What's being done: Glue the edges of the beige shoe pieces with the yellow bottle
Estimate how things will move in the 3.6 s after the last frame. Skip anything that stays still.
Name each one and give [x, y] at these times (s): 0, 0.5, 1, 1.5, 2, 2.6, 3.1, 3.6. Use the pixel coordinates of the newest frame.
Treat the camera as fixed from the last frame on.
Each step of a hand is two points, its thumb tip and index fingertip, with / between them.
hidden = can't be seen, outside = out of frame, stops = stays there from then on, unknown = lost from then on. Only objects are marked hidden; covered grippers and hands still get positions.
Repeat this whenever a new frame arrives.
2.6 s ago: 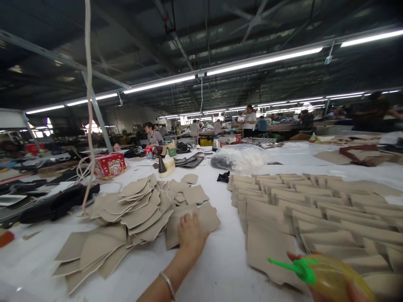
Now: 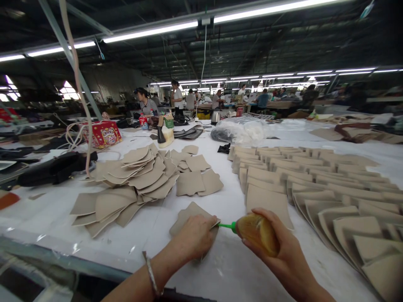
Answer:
yellow glue bottle with green nozzle: [255, 232] [256, 230] [258, 237] [256, 241] [251, 262] [249, 263] [256, 247] [259, 238]
right hand: [247, 235]/[253, 212] [248, 233]/[253, 214] [252, 236]/[257, 217] [251, 244]/[257, 226] [250, 260]/[253, 236] [247, 261]/[251, 237] [252, 243]/[257, 224] [254, 239]/[262, 222]

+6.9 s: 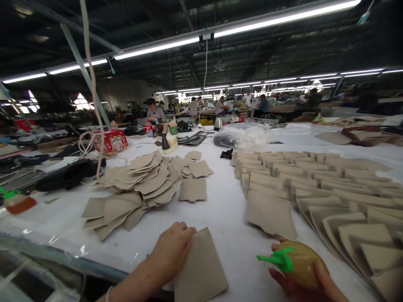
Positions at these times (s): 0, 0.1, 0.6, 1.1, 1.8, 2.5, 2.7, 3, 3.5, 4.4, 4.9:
yellow glue bottle with green nozzle: [301, 265] [297, 262] [288, 263] [267, 247] [262, 245] [246, 239] [238, 238] [233, 241] [236, 235] [227, 264] [236, 252]
beige shoe piece: [200, 267] [199, 262] [182, 243] [179, 241] [178, 239] [176, 237] [175, 237] [173, 237] [173, 237] [173, 241] [175, 240]
left hand: [189, 242]/[198, 236] [212, 260]/[208, 234] [198, 263]/[201, 244] [196, 260]/[197, 246] [194, 258]/[197, 247] [189, 244]/[200, 237] [190, 243]/[203, 233] [191, 244]/[199, 240] stops
right hand: [310, 254]/[290, 240] [306, 253]/[290, 240] [297, 258]/[283, 241] [268, 244]/[266, 228] [263, 243]/[264, 228] [242, 237]/[250, 221] [230, 239]/[238, 217] [224, 241]/[231, 219] [227, 234]/[236, 218] [224, 258]/[230, 238] [229, 253]/[238, 235]

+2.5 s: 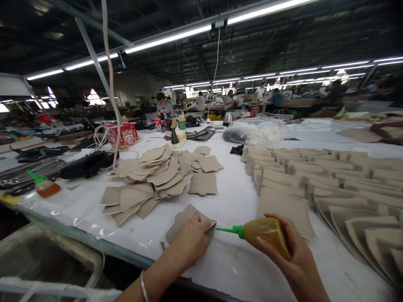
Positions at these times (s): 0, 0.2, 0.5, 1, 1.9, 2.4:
yellow glue bottle with green nozzle: [263, 236] [254, 233] [248, 236] [251, 230] [242, 258] [251, 247]
right hand: [260, 233]/[267, 218] [245, 234]/[254, 213] [239, 235]/[246, 215] [243, 229]/[251, 214] [239, 252]/[244, 234] [245, 248]/[253, 231]

